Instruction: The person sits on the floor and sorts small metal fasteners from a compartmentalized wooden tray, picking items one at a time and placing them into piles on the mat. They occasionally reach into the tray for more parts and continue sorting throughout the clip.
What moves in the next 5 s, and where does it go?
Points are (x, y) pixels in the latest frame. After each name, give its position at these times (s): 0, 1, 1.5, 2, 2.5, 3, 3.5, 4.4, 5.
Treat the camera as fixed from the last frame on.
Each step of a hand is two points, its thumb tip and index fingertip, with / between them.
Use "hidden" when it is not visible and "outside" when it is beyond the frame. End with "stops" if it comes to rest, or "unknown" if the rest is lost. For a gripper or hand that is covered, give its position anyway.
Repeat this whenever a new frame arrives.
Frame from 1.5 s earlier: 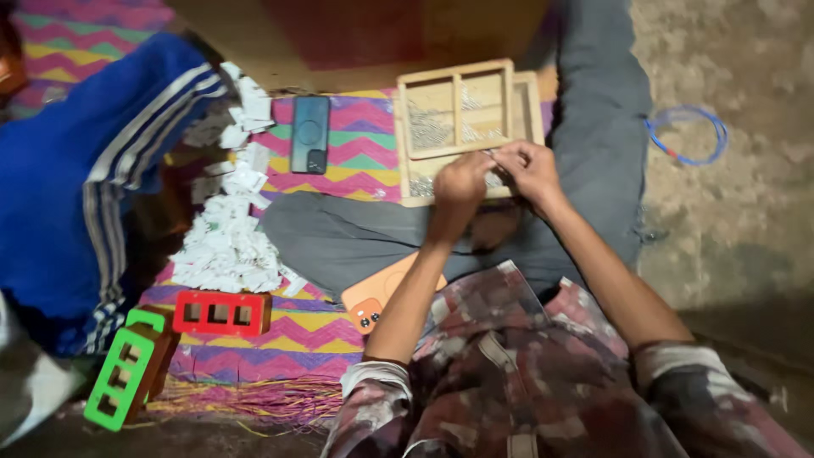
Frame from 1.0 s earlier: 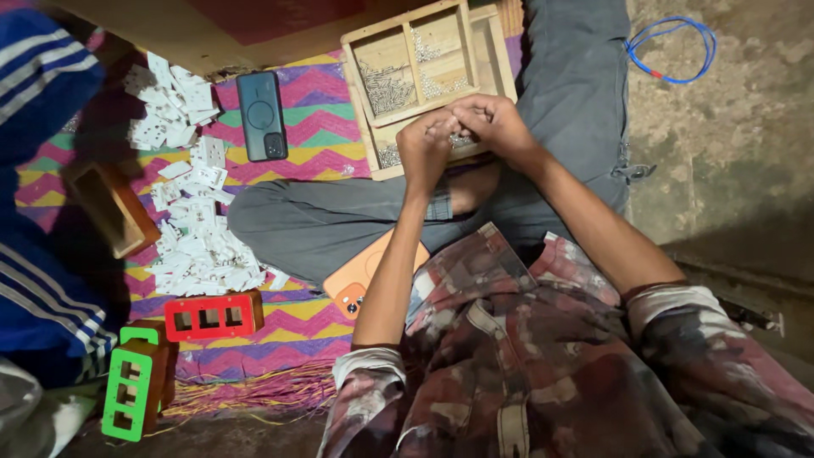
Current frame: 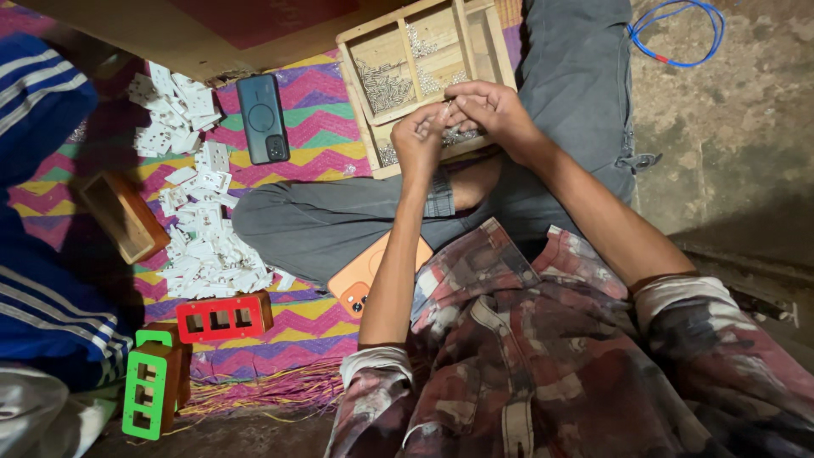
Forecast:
left hand: (445, 112)/(445, 107) (445, 109)/(447, 105) (441, 108)/(449, 116) (432, 102)/(442, 119) (403, 97)/(419, 116) (381, 92)/(406, 96) (379, 91)/(403, 97) (388, 92)/(410, 100) (412, 92)/(424, 102)
right hand: (461, 103)/(446, 95) (460, 99)/(446, 95) (455, 106)/(451, 103) (450, 111)/(449, 105) (447, 116)/(451, 110) (457, 93)/(456, 90) (441, 135)/(437, 119) (448, 138)/(449, 139) (458, 122)/(448, 112)

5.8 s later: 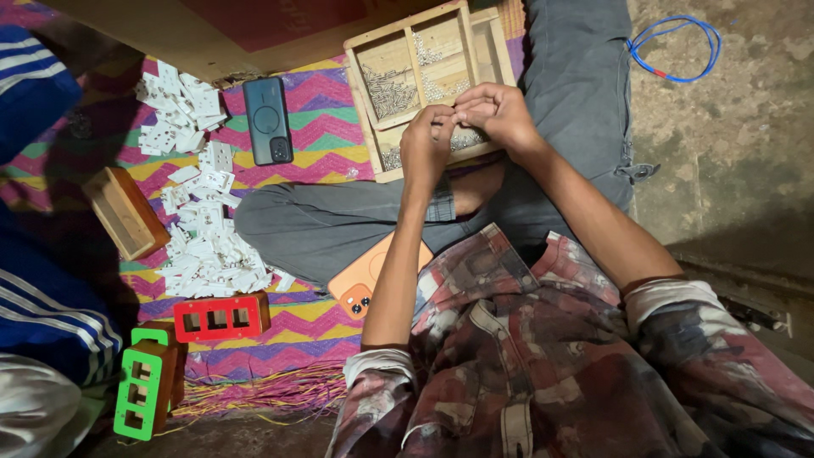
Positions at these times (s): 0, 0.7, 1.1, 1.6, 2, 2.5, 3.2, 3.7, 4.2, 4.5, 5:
right hand: (462, 114)/(459, 102) (453, 117)/(449, 114) (451, 120)/(446, 117) (453, 119)/(447, 113) stops

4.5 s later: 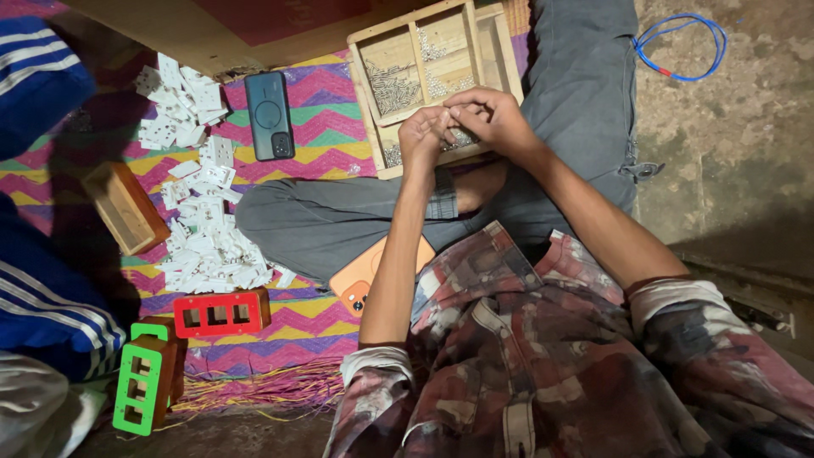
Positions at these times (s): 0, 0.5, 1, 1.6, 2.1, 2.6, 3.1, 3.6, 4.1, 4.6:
small metal fastener: (449, 109) (450, 109) (448, 109) (450, 106) (448, 109) (446, 111) (445, 113) (450, 108) (455, 124) (464, 89)
left hand: (447, 113)/(451, 113) (447, 112)/(451, 112) (446, 111)/(450, 112) (448, 112)/(451, 111) (447, 111)/(450, 112) (438, 108)/(450, 122) (438, 101)/(456, 123) (443, 102)/(456, 122) (411, 100)/(420, 125) (405, 98)/(423, 113)
right hand: (457, 113)/(450, 106) (457, 111)/(448, 104) (457, 112)/(449, 103) (459, 109)/(451, 102) (456, 112)/(453, 106) (452, 118)/(451, 109) (453, 118)/(451, 108) (456, 111)/(456, 102) (460, 119)/(460, 119) (473, 91)/(466, 83)

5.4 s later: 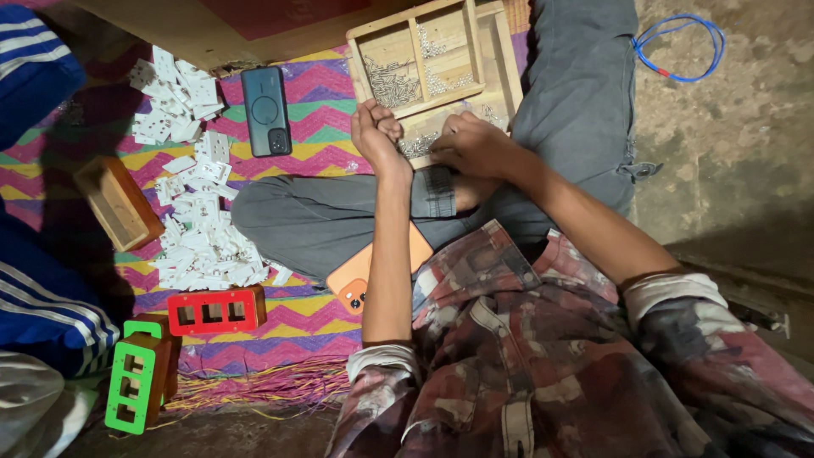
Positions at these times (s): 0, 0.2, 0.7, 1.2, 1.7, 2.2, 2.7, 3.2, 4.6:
small metal fastener: hidden hidden (450, 136) (454, 110) (456, 106) (460, 107) (453, 104) (448, 109) (446, 109)
left hand: (359, 105)/(374, 102) (364, 106)/(379, 103) (383, 101)/(397, 102) (447, 108)/(449, 107) (455, 110)/(455, 106) (458, 116)/(459, 115) (450, 113)/(452, 113) (446, 106)/(453, 117) (438, 103)/(446, 121)
right hand: (439, 160)/(435, 152) (446, 147)/(447, 147) (456, 139)/(452, 132) (467, 107)/(462, 94) (467, 106)/(462, 92) (467, 102)/(464, 86) (458, 98)/(455, 94) (456, 109)/(457, 105) (450, 116)/(453, 110)

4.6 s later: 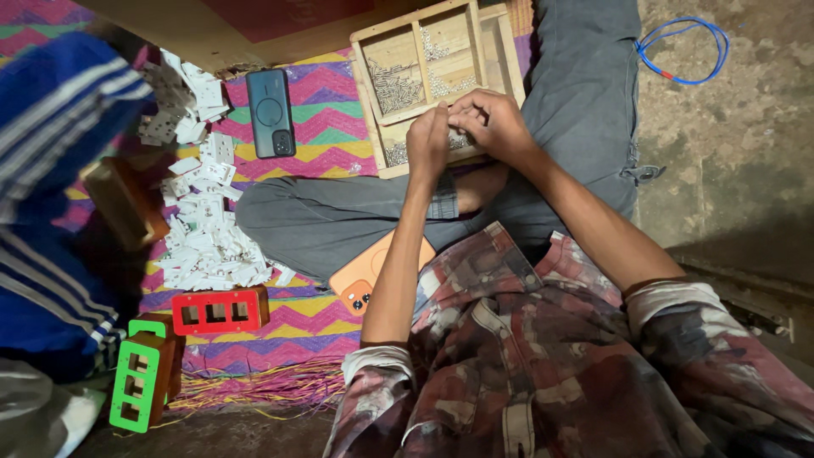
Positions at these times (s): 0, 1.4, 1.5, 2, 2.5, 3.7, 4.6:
small metal fastener: (449, 112) (447, 111) (446, 111) (446, 113) (462, 86) hidden hidden
left hand: (441, 106)/(450, 124) (439, 107)/(449, 124) (440, 105)/(450, 125) (438, 106)/(447, 126) (397, 93)/(415, 115) (367, 104)/(395, 107) (448, 115)/(449, 115)
right hand: (453, 119)/(456, 113) (450, 121)/(454, 112) (450, 120)/(452, 111) (451, 121)/(454, 111) (467, 88)/(465, 81) (455, 145)/(452, 146) (474, 135)/(456, 123)

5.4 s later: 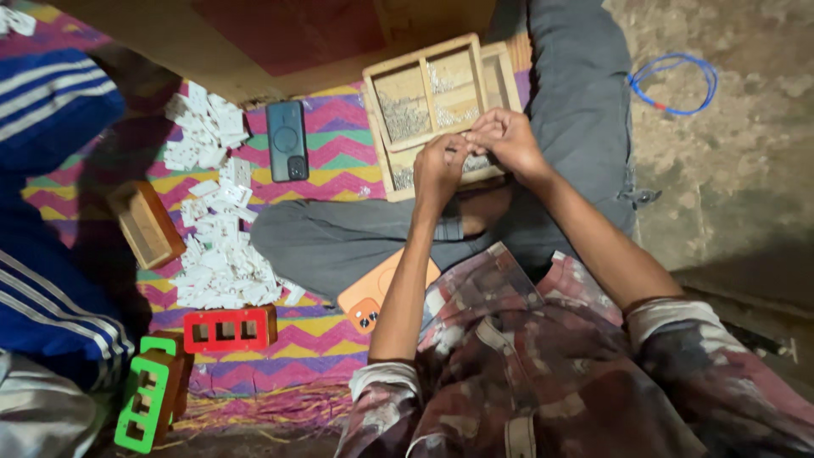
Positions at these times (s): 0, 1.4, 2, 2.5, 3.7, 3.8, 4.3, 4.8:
small metal fastener: (463, 137) (456, 119) (458, 117) (459, 119) (452, 109) stops
left hand: (469, 145)/(464, 142) (454, 122)/(450, 122) (456, 120)/(458, 115) (455, 121)/(453, 118) (453, 113)/(456, 112) stops
right hand: (468, 132)/(472, 127) (457, 116)/(454, 114) (457, 116)/(456, 110) (458, 111)/(451, 115) (456, 108)/(446, 100) (455, 105)/(446, 98) (456, 111)/(447, 103) (454, 109)/(451, 107)

